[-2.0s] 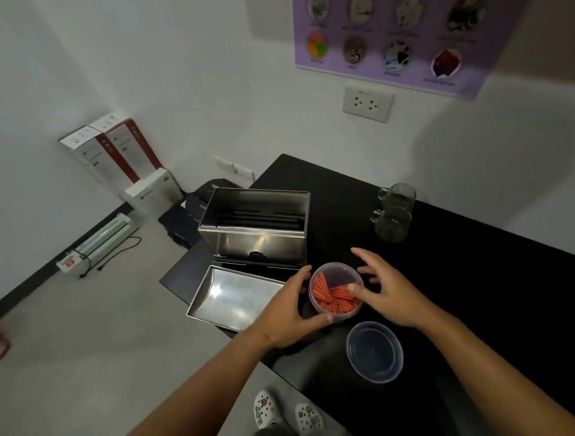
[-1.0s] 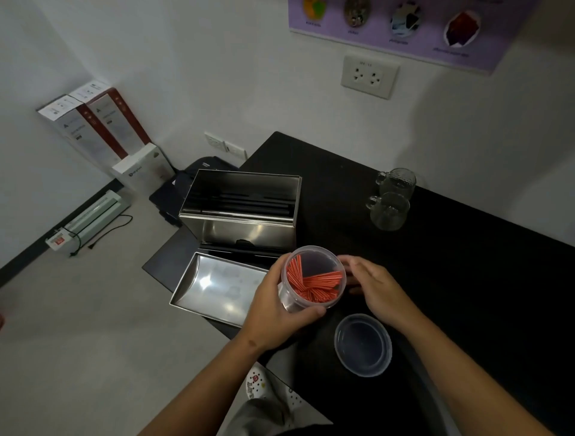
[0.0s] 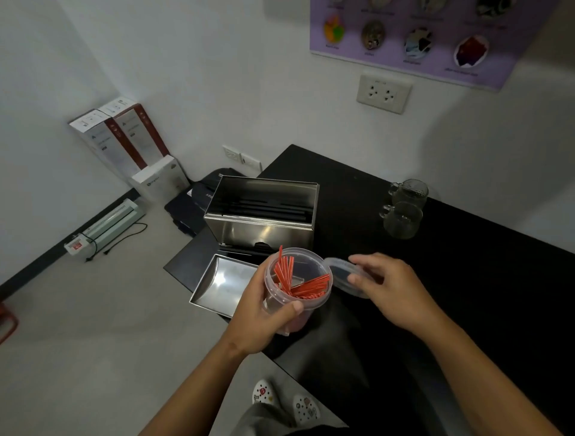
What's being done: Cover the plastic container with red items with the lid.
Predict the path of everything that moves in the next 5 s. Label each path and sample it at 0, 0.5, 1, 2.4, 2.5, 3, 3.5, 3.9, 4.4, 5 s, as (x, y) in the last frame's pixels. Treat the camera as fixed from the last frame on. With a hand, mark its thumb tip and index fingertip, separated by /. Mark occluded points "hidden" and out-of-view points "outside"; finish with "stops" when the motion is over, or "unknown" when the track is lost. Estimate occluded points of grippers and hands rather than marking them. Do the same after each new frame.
clear plastic container with red sticks: (296, 291) (288, 281) (291, 277) (290, 239) (291, 235) (287, 242) (289, 239) (286, 245) (267, 231) (271, 254)
round clear plastic lid: (349, 277) (302, 247) (305, 249) (302, 217) (303, 213) (305, 227) (304, 216) (299, 223) (278, 209) (264, 218)
left hand: (305, 293)/(289, 247) (296, 277)/(288, 235) (283, 254)/(291, 226) (271, 206)/(289, 218) (271, 205)/(289, 216) (272, 202)/(296, 212) (274, 208)/(285, 220) (262, 216)/(286, 223) (241, 216)/(250, 217) (259, 218)/(263, 209)
right hand: (350, 274)/(348, 253) (312, 271)/(306, 252) (310, 276)/(308, 258) (293, 233)/(291, 180) (291, 223)/(290, 173) (296, 248)/(288, 192) (288, 226)/(293, 178) (294, 244)/(290, 193) (270, 225)/(276, 184) (310, 173)/(290, 173)

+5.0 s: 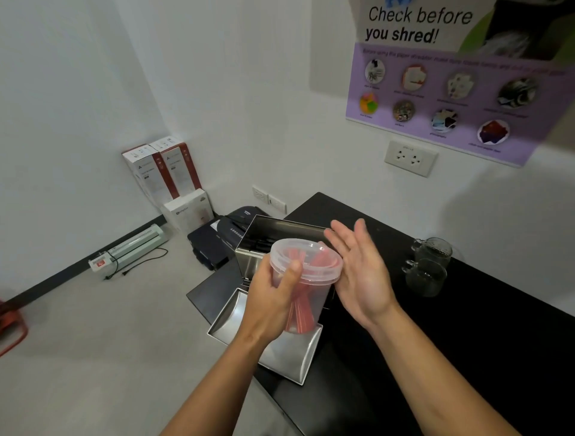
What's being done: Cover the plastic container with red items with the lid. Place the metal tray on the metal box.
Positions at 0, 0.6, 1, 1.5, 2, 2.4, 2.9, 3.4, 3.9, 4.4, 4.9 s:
clear plastic container with red sticks: (304, 292) (302, 287) (296, 284) (299, 286) (304, 280) (310, 284) (328, 293) (373, 313) (398, 330) stops
round clear plastic lid: (305, 258) (295, 251) (292, 245) (294, 246) (295, 241) (312, 255) (329, 277) (375, 304) (401, 321) (407, 321) (407, 321)
curved steel tray: (274, 343) (274, 343) (274, 343) (274, 343) (274, 343) (274, 343) (274, 343) (274, 343) (274, 343) (274, 343) (264, 319)
left hand: (299, 257)/(298, 249) (286, 247)/(279, 238) (277, 242)/(281, 232) (281, 245)/(282, 235) (279, 241)/(284, 226) (294, 254)/(297, 234) (296, 267)/(309, 291) (346, 293)/(359, 308) (375, 309)/(383, 321) (284, 298)/(287, 296) (237, 314)/(232, 307)
right hand: (350, 223)/(327, 219) (311, 247)/(303, 239) (305, 247)/(314, 232) (321, 242)/(319, 227) (325, 236)/(317, 222) (338, 244)/(320, 257) (351, 257)/(345, 268) (396, 288)/(389, 292) (421, 307)/(414, 305) (358, 303)/(356, 293) (304, 326)/(318, 316)

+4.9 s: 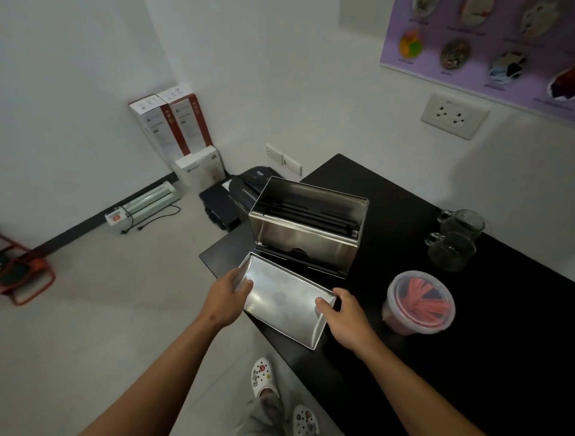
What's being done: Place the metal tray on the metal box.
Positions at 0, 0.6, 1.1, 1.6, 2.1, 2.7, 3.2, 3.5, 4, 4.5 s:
curved steel tray: (283, 299) (271, 300) (279, 251) (296, 181) (305, 167) (311, 189) (310, 190) (309, 190) (310, 196) (308, 199)
left hand: (249, 280)/(243, 272) (227, 273)/(220, 259) (230, 209)/(230, 203) (263, 162)/(255, 141) (275, 164)/(273, 157) (285, 185)/(281, 177) (285, 186)/(284, 177) (282, 192)/(287, 174) (282, 195)/(276, 177) (307, 243)/(316, 211)
right hand: (317, 297)/(332, 287) (315, 297)/(322, 303) (330, 269)/(312, 297) (353, 227)/(345, 221) (367, 194)/(362, 191) (360, 212)/(363, 209) (359, 219)/(357, 217) (358, 224)/(357, 219) (356, 228)/(368, 217) (354, 254)/(354, 214)

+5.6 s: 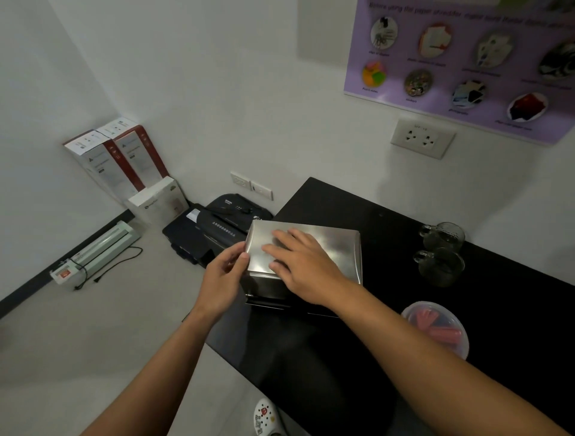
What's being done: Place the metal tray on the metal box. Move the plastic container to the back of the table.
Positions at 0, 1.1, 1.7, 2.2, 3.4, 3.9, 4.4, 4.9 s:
curved steel tray: (304, 252) (301, 252) (302, 253) (305, 243) (336, 174) stops
steel dispenser box: (279, 288) (279, 288) (299, 290) (299, 274) (323, 199) (325, 199) (328, 201) (331, 200)
left hand: (245, 254)/(251, 241) (290, 245)/(286, 224) (273, 258)/(259, 229) (272, 243)/(264, 219) (302, 168)/(298, 158) (304, 165)/(306, 158) (301, 176)/(301, 168) (344, 260)/(342, 236)
right hand: (273, 260)/(266, 246) (314, 246)/(323, 229) (327, 266)/(356, 234) (323, 266)/(358, 229) (343, 187)/(381, 171) (343, 186)/(382, 170) (360, 191)/(380, 175) (429, 262)/(426, 238)

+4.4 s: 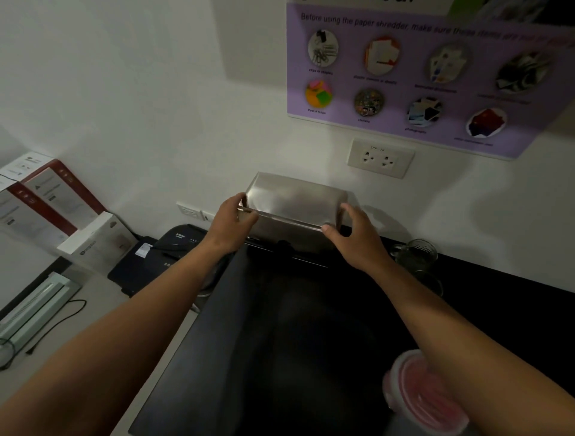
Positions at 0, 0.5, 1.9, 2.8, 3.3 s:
clear plastic container with red sticks: (420, 396) (420, 396) (402, 367) (376, 258) (377, 241)
round clear plastic lid: (429, 396) (429, 396) (402, 356) (377, 246) (378, 230)
left hand: (254, 216)/(252, 206) (318, 317)/(312, 286) (386, 381)/(384, 343) (364, 265)/(364, 245) (367, 242)/(366, 229)
right hand: (323, 226)/(342, 203) (415, 316)/(406, 282) (418, 390)/(420, 334) (387, 268)/(384, 238) (386, 249)/(386, 231)

